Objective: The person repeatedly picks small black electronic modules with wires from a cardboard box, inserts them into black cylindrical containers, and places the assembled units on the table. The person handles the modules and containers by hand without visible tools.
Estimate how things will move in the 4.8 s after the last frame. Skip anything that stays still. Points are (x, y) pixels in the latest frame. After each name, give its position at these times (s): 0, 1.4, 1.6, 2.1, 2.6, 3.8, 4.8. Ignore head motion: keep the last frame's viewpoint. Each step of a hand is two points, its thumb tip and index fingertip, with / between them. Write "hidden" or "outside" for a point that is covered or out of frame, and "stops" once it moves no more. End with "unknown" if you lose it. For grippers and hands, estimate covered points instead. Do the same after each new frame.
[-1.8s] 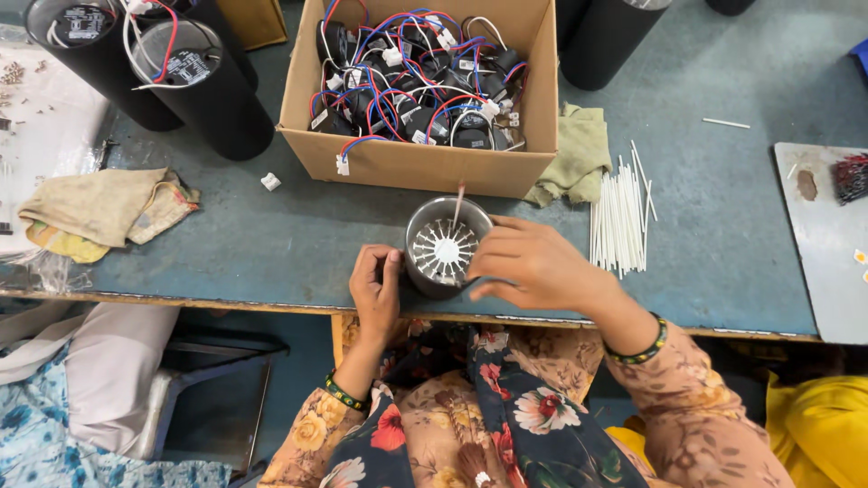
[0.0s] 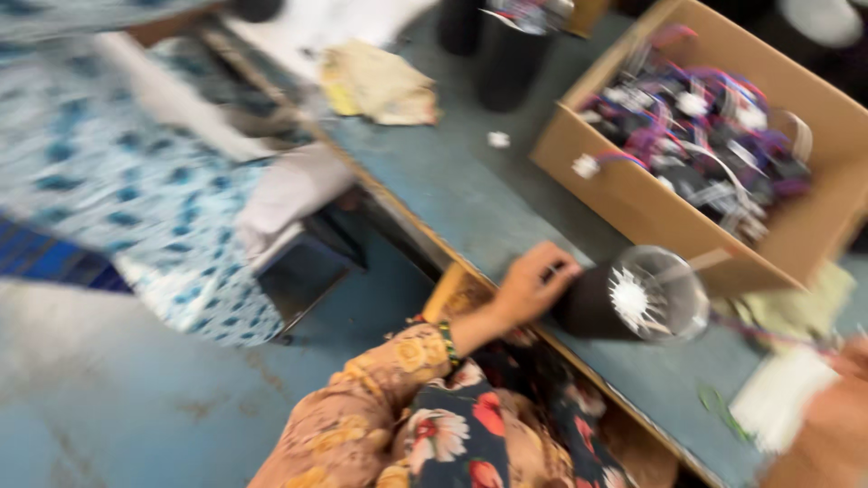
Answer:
black cylindrical container: (631, 298) (655, 297) stops
round black module with wires: hidden (692, 324) (696, 323) (697, 343) (706, 343) (697, 342) hidden
left hand: (575, 270)/(570, 265) (661, 355)/(675, 345) (669, 371)/(685, 361) (670, 378)/(685, 368) (660, 373)/(669, 364) (657, 375)/(661, 365) (672, 367)/(671, 353)

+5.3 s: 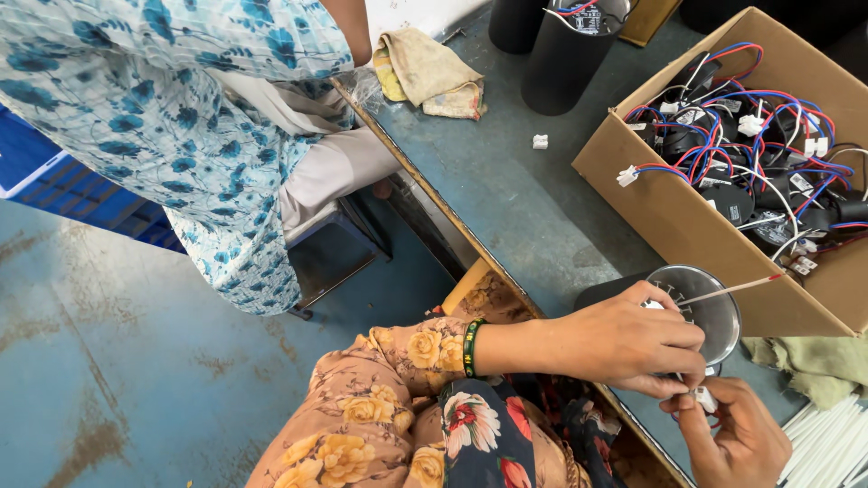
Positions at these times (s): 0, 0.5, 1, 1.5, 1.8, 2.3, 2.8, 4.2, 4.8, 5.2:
round black module with wires: hidden hidden (694, 363) (688, 368) (700, 369) (732, 372) (734, 370) (686, 382) (670, 402) (775, 444)
left hand: (684, 392)/(686, 380) (687, 389)/(694, 377) (757, 343)/(781, 311) (742, 384)/(741, 367) (728, 387)/(730, 370) (717, 388)/(725, 377) (709, 388)/(716, 377) (710, 398)/(714, 356) (697, 408)/(687, 377) (705, 401)/(687, 378)
right hand: (686, 389)/(691, 388) (698, 392)/(696, 387) (741, 423)/(723, 409) (737, 413)/(716, 404) (740, 418)/(721, 397) (724, 409)/(718, 389) (711, 398)/(714, 390) (653, 381)/(709, 361) (653, 387)/(694, 352) (770, 450)/(772, 401)

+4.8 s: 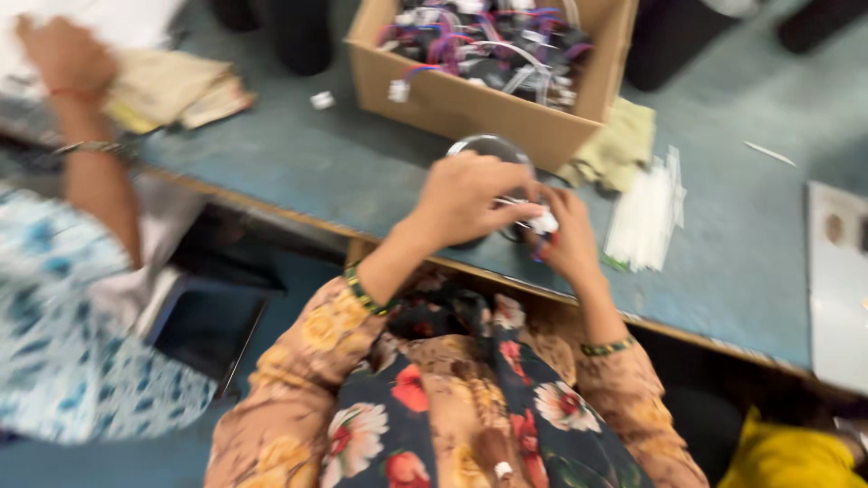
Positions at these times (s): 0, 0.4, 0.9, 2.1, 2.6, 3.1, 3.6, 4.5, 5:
round black module with wires: (537, 230) (603, 210) (594, 202) (568, 240) (588, 271) (588, 232) (579, 178) (548, 227) (542, 218)
left hand: (538, 213)/(523, 198) (537, 204)/(520, 196) (614, 253)/(643, 215) (604, 193)/(597, 175) (591, 152)/(583, 134) (557, 126)/(546, 121) (523, 208)/(513, 203) (545, 176)/(536, 155) (536, 247)/(555, 152)
right hand: (531, 234)/(541, 189) (611, 220)/(599, 188) (614, 220)/(582, 208) (540, 275)/(558, 232) (628, 261)/(557, 255) (631, 255)/(579, 200) (622, 189)/(588, 150) (583, 211)/(529, 208) (570, 229)/(552, 192)

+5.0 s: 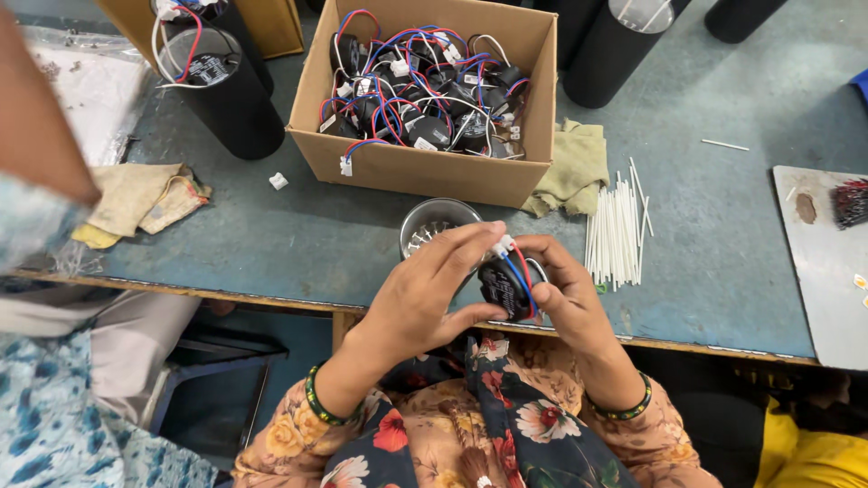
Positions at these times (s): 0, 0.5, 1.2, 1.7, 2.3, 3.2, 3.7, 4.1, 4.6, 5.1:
black cylindrical container: (438, 237) (438, 237) (438, 237) (438, 237) (438, 237) (445, 259) (446, 256) (440, 254) (440, 248) (436, 244)
round black module with wires: (506, 286) (459, 264) (461, 248) (472, 225) (472, 222) (459, 254) (462, 250) (449, 243) (442, 235) (439, 232)
left hand: (504, 321)/(500, 231) (483, 296)/(459, 212) (482, 296)/(452, 189) (485, 265)/(463, 180) (477, 259)/(465, 177) (435, 270)/(444, 239) (439, 260)/(443, 240) (438, 264)/(428, 234) (429, 209)/(430, 201) (416, 216)/(413, 210)
right hand: (536, 291)/(515, 248) (475, 296)/(481, 225) (479, 276)/(476, 214) (488, 253)/(507, 188) (491, 249)/(504, 183) (500, 252)/(479, 232) (502, 251)/(472, 228) (493, 258)/(460, 239) stops

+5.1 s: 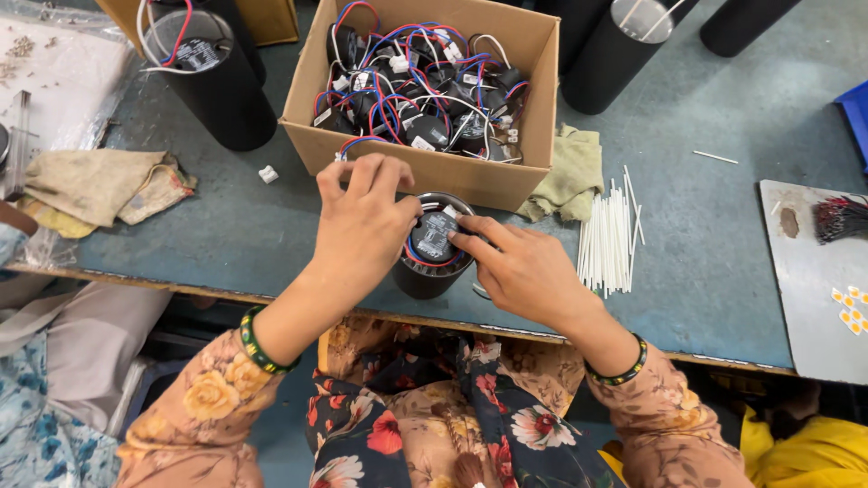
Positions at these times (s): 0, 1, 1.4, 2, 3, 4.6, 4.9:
black cylindrical container: (433, 249) (434, 244) (435, 231) (434, 244) (437, 245) (120, 62) (120, 62)
round black module with wires: (434, 236) (437, 233) (436, 229) (434, 233) (437, 241) (92, 28) (92, 28)
left hand: (411, 218)/(409, 213) (441, 261)/(403, 212) (441, 281)/(404, 201) (416, 290)/(404, 220) (448, 287)/(452, 204) (104, 13)/outside (378, 238)/(378, 229)
right hand: (482, 263)/(457, 238) (463, 287)/(457, 219) (456, 288)/(447, 212) (453, 289)/(456, 232) (506, 280)/(502, 271) (475, 290)/(478, 280) (515, 242)/(515, 241)

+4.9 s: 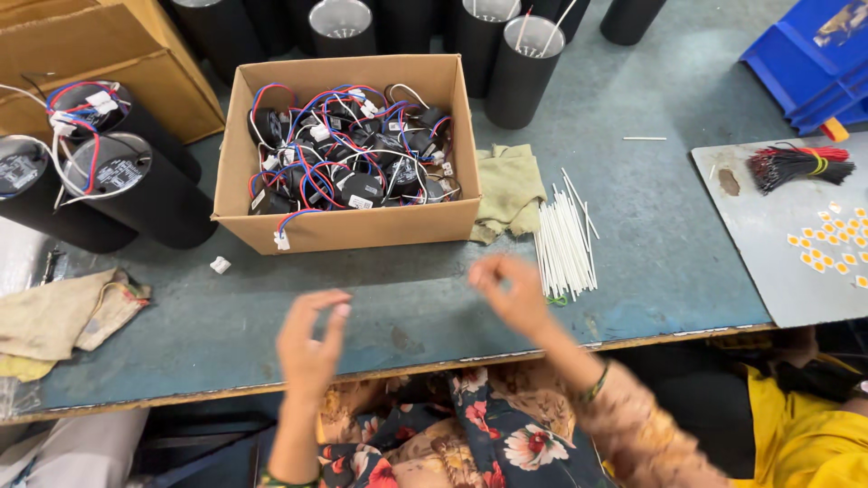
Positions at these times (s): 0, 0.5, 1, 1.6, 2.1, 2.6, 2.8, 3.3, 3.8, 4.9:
black cylindrical container: (523, 72) (520, 71) (572, 113) (484, 265) (480, 274) (481, 269) (484, 269) (482, 269) (482, 256) (482, 256)
round black module with wires: (270, 203) (270, 203) (270, 203) (270, 203) (290, 188) (323, 164) (318, 287) (369, 291) (380, 268) (379, 265)
left hand: (339, 303)/(336, 294) (386, 324)/(381, 315) (388, 327)/(384, 319) (268, 250)/(291, 242) (250, 176)/(260, 171) (56, 6)/(112, 37) (210, 155)/(240, 162) (361, 256)/(381, 260) (408, 312)/(421, 295) (431, 328)/(411, 307)
right hand: (475, 271)/(476, 269) (505, 97)/(519, 48) (573, 140)/(593, 114) (490, 302)/(491, 289) (493, 312)/(498, 288) (489, 298)/(494, 289) (491, 298)/(495, 289) (485, 289)/(489, 273) (459, 289)/(458, 285) (454, 307)/(449, 299)

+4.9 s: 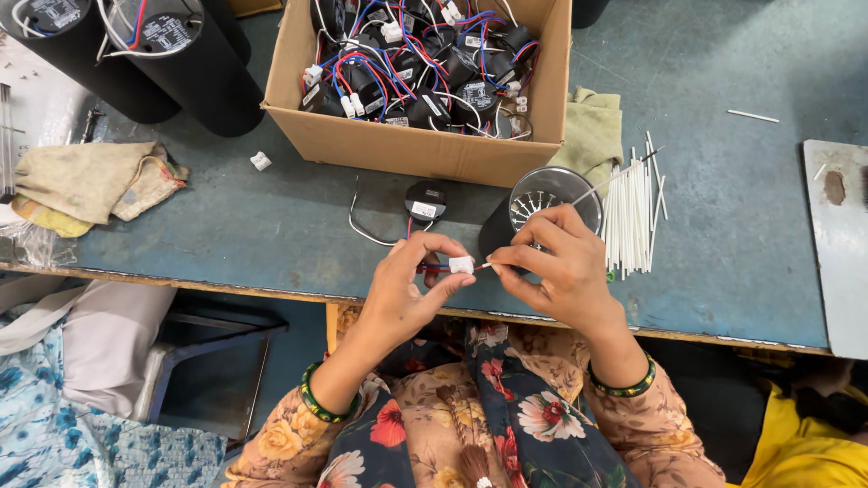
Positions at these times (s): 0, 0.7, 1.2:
left hand: (469, 280)/(453, 254) (480, 272)/(449, 262) (456, 268)/(449, 245)
right hand: (499, 263)/(497, 255) (498, 262)/(498, 254) (498, 260)/(507, 238)

